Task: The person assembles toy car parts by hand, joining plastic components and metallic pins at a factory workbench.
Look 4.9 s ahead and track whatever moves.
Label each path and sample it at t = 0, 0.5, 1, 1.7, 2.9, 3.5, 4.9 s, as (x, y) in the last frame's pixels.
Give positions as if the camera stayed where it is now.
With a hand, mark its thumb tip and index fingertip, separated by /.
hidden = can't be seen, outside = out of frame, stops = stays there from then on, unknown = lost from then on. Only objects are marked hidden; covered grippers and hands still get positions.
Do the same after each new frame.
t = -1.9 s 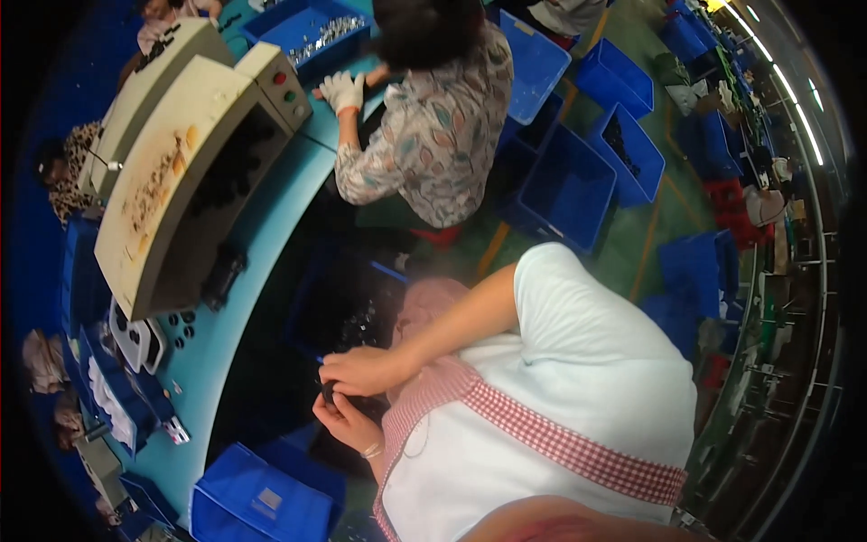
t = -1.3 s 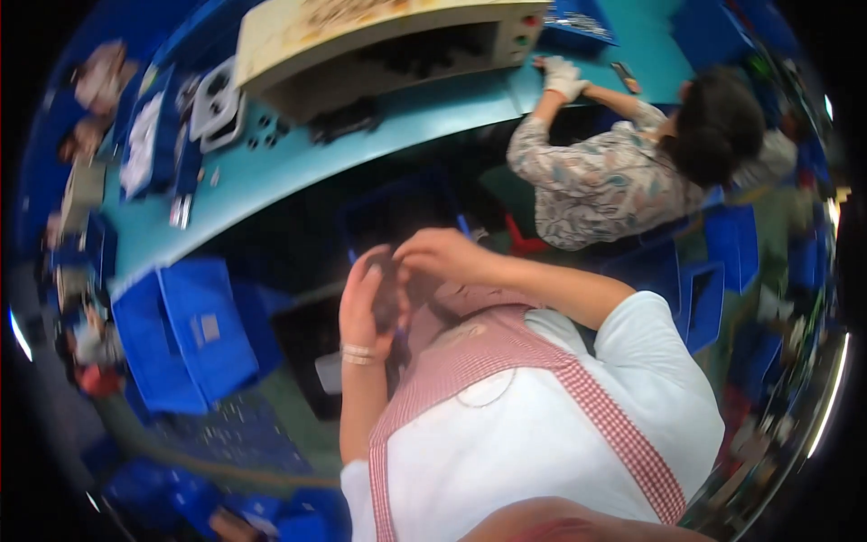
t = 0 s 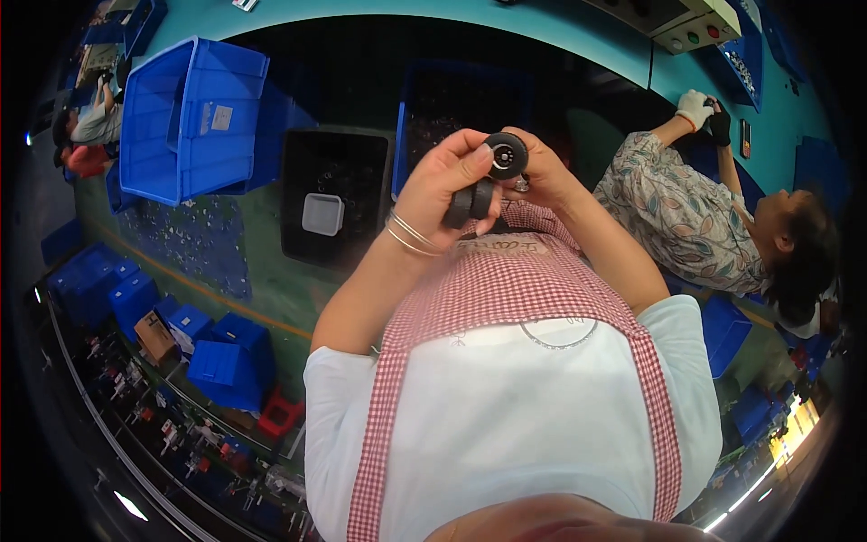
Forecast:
black toy wheel with metal axle: (505, 154) (482, 170) (439, 141) (467, 140) (486, 128) (467, 108) (468, 113)
black rubber toy tire: (481, 198) hidden hidden hidden (479, 161) hidden hidden
black rubber toy tire: (459, 207) (451, 224) (455, 209) (459, 192) (470, 169) hidden hidden
left hand: (485, 147)/(495, 146) (473, 170)/(471, 156) (443, 148)/(435, 128) (462, 145)/(466, 146) (477, 120)/(484, 132) (475, 127)/(454, 103) (460, 123)/(468, 120)
right hand: (507, 149)/(496, 154) (502, 157)/(489, 164) (487, 165)/(483, 152) (481, 146)/(483, 146) (492, 118)/(496, 125) (503, 124)/(496, 128) (503, 115)/(499, 103)

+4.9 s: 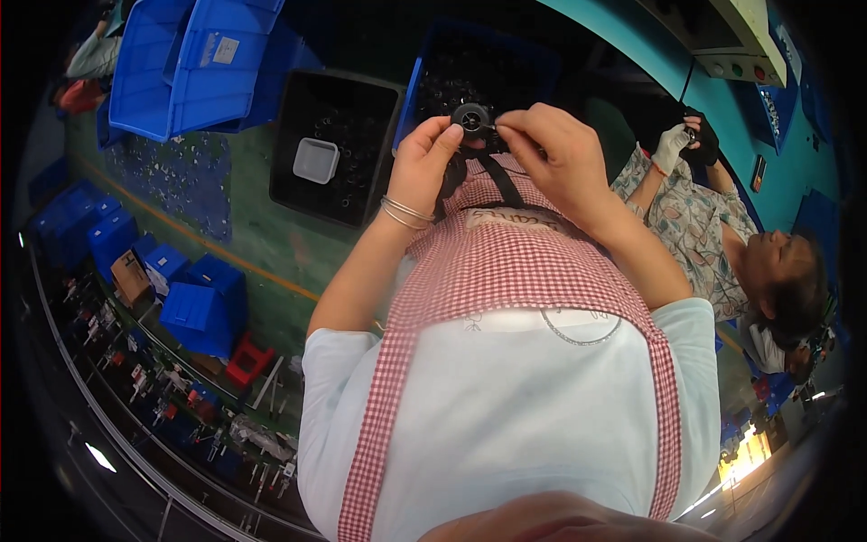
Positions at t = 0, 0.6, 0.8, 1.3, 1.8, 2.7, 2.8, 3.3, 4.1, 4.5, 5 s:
black toy wheel with metal axle: (471, 122) (494, 130) (549, 79) (608, 18) hidden hidden hidden hidden hidden hidden hidden
black rubber toy tire: hidden hidden (466, 160) (468, 146) (470, 131) (483, 155) (482, 156) (483, 206) (481, 202) (491, 220) (493, 177)
black rubber toy tire: hidden hidden (455, 165) (457, 169) (459, 174) (471, 209) (471, 210) (472, 231) (473, 264) (472, 283) (472, 266)
chrome hub with metal axle: hidden hidden hidden hidden (537, 130) (495, 167) (494, 168) (491, 212) (489, 209) (495, 230) (496, 187)
chrome hub with metal axle: hidden hidden hidden hidden (550, 150) (542, 208) (542, 210) (535, 247) (523, 241) (538, 230) (539, 191)
left hand: (460, 130)/(470, 126) (486, 128)/(492, 130) (469, 125)/(484, 133) (480, 179)/(489, 160) (483, 142)/(480, 117) (475, 162)/(482, 141) (479, 166)/(481, 141) (495, 230)/(489, 195) (485, 212)/(490, 198) (491, 241)/(486, 212) (490, 192)/(489, 178)
right hand: (509, 135)/(508, 121) (498, 152)/(502, 116) (547, 89)/(559, 79) (599, 25)/(609, 29) (554, 119)/(531, 122) (498, 180)/(504, 169) (499, 180)/(505, 171) (503, 226)/(509, 222) (496, 205)/(480, 197) (503, 245)/(499, 211) (503, 192)/(500, 175)

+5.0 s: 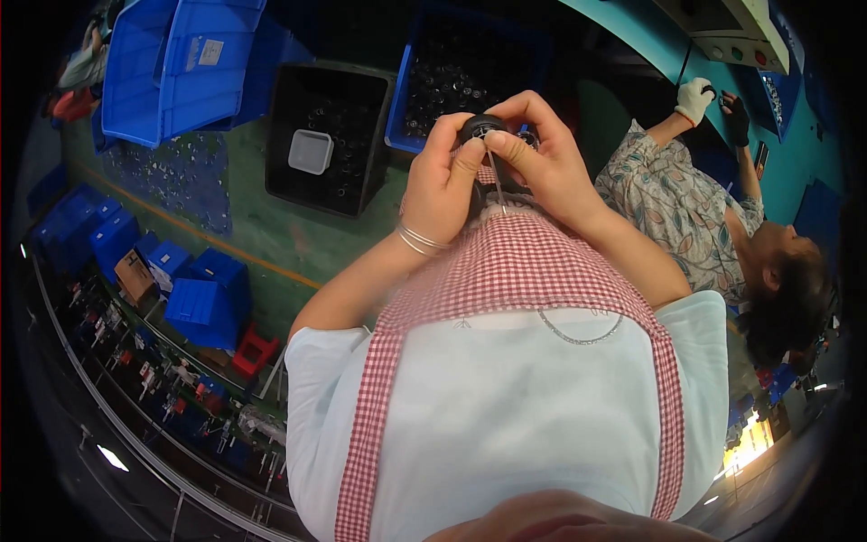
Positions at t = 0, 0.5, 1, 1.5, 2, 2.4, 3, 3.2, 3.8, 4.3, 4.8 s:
black rubber toy tire: (482, 129) (467, 137) (470, 118) (472, 125) (470, 133) (463, 144) (450, 220) (447, 219) (461, 185) (458, 197) (433, 122)
black rubber toy tire: (468, 219) (467, 203) (466, 187) (466, 184) (474, 191) (463, 193) (435, 240) (436, 242) (451, 229) (437, 229) (430, 178)
chrome hub with metal axle: (486, 138) (471, 147) (471, 125) (473, 131) (473, 141) (462, 145) (452, 232) (455, 222) (457, 187) (463, 198) (434, 123)
chrome hub with metal axle: (528, 138) (513, 144) (520, 129) (519, 134) (519, 143) (508, 158) (537, 198) hidden hidden hidden hidden
left hand: (481, 143)/(479, 132) (473, 150)/(470, 137) (468, 132)/(473, 120) (471, 133)/(475, 122) (474, 140)/(473, 125) (461, 137)/(465, 127) (445, 192)/(466, 171) (455, 206)/(454, 169) (478, 188)/(473, 154) (452, 183)/(463, 161) (433, 132)/(437, 122)
right hand: (493, 139)/(489, 126) (477, 150)/(476, 138) (488, 131)/(480, 110) (493, 131)/(484, 117) (490, 142)/(487, 116) (471, 167)/(475, 126) (501, 204)/(498, 169) (497, 200)/(489, 187) (494, 181)/(478, 176) (491, 186)/(476, 183) (500, 114)/(482, 95)

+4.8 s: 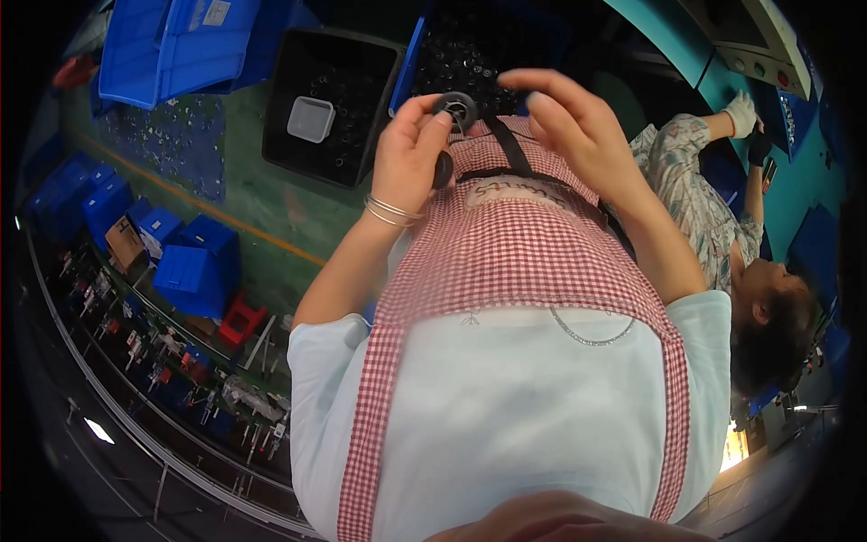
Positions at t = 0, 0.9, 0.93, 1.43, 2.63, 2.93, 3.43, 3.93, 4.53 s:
black rubber toy tire: (455, 111) (489, 128) (491, 124) (483, 88) outside outside stops
black rubber toy tire: (442, 169) (472, 186) (473, 181) hidden (459, 152) (444, 127) (441, 135) (512, 204) (463, 207)
chrome hub with metal axle: (457, 112) (489, 129) (492, 124) (495, 89) outside outside stops
chrome hub with metal axle: hidden (536, 145) (538, 141) hidden hidden (599, 103) (513, 167) (545, 229) (518, 172)
left hand: (450, 118)/(454, 107) (482, 131)/(490, 120) (480, 125)/(493, 117) (495, 116)/(475, 82) (469, 160)/(467, 134) (441, 129)/(448, 107) (425, 137)/(439, 129) (505, 208)/(510, 204) (460, 201)/(461, 204)
right hand: (531, 110)/(511, 85) (502, 156)/(496, 109) (502, 153)/(497, 105) (528, 98)/(515, 93) outside/(658, 3) (588, 80)/(586, 71) (504, 180)/(495, 151) (542, 235)/(530, 228) (515, 163)/(515, 167)

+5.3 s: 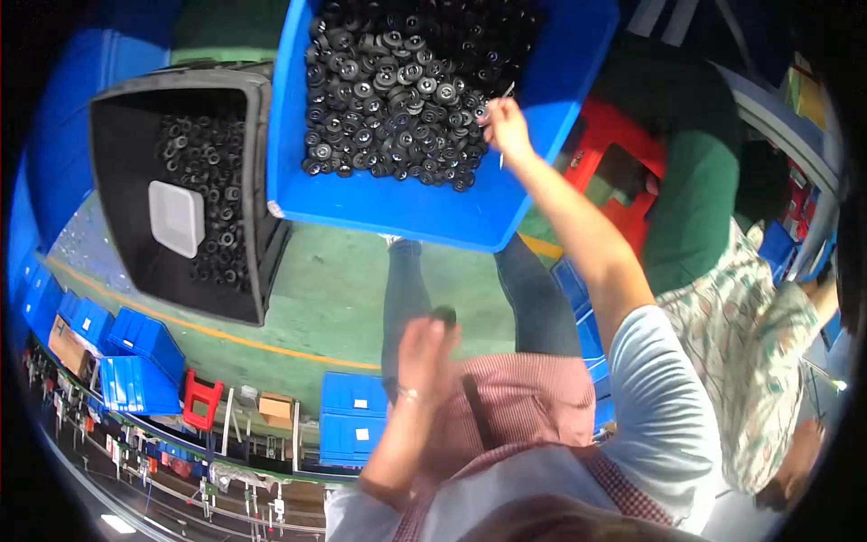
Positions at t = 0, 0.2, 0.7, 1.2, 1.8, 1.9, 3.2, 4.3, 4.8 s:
black rubber toy tire: (443, 318) (432, 356) hidden hidden hidden hidden hidden outside outside
chrome hub with metal axle: (488, 115) (477, 243) hidden hidden outside hidden hidden outside outside
left hand: (438, 327)/(435, 324) (426, 365)/(425, 351) unknown
right hand: (491, 104)/(491, 109) (498, 225)/(492, 228) unknown

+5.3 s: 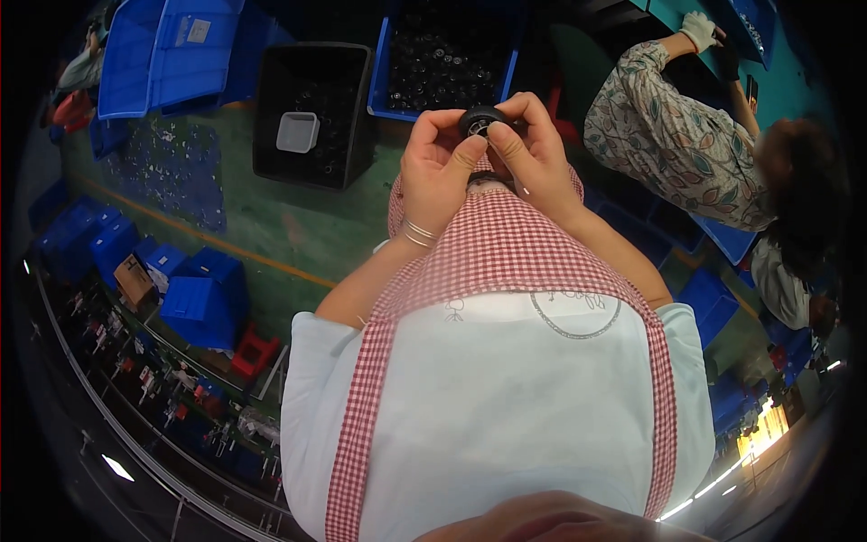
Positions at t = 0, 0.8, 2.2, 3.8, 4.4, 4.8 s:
black rubber toy tire: (481, 123) (458, 135) (478, 139) (458, 87) stops
chrome hub with metal axle: (480, 129) (467, 144) (488, 144) hidden (469, 105) (465, 99)
left hand: (484, 141)/(467, 114) (480, 160)/(464, 135) (477, 154)/(476, 127) (461, 100)/(447, 85) (461, 109)/(450, 95) (456, 103)/(450, 87)
right hand: (492, 130)/(493, 120) (483, 140)/(464, 129) (498, 163)/(495, 135) (470, 94)/(473, 92) (477, 117)/(463, 94) (474, 110)/(466, 85)

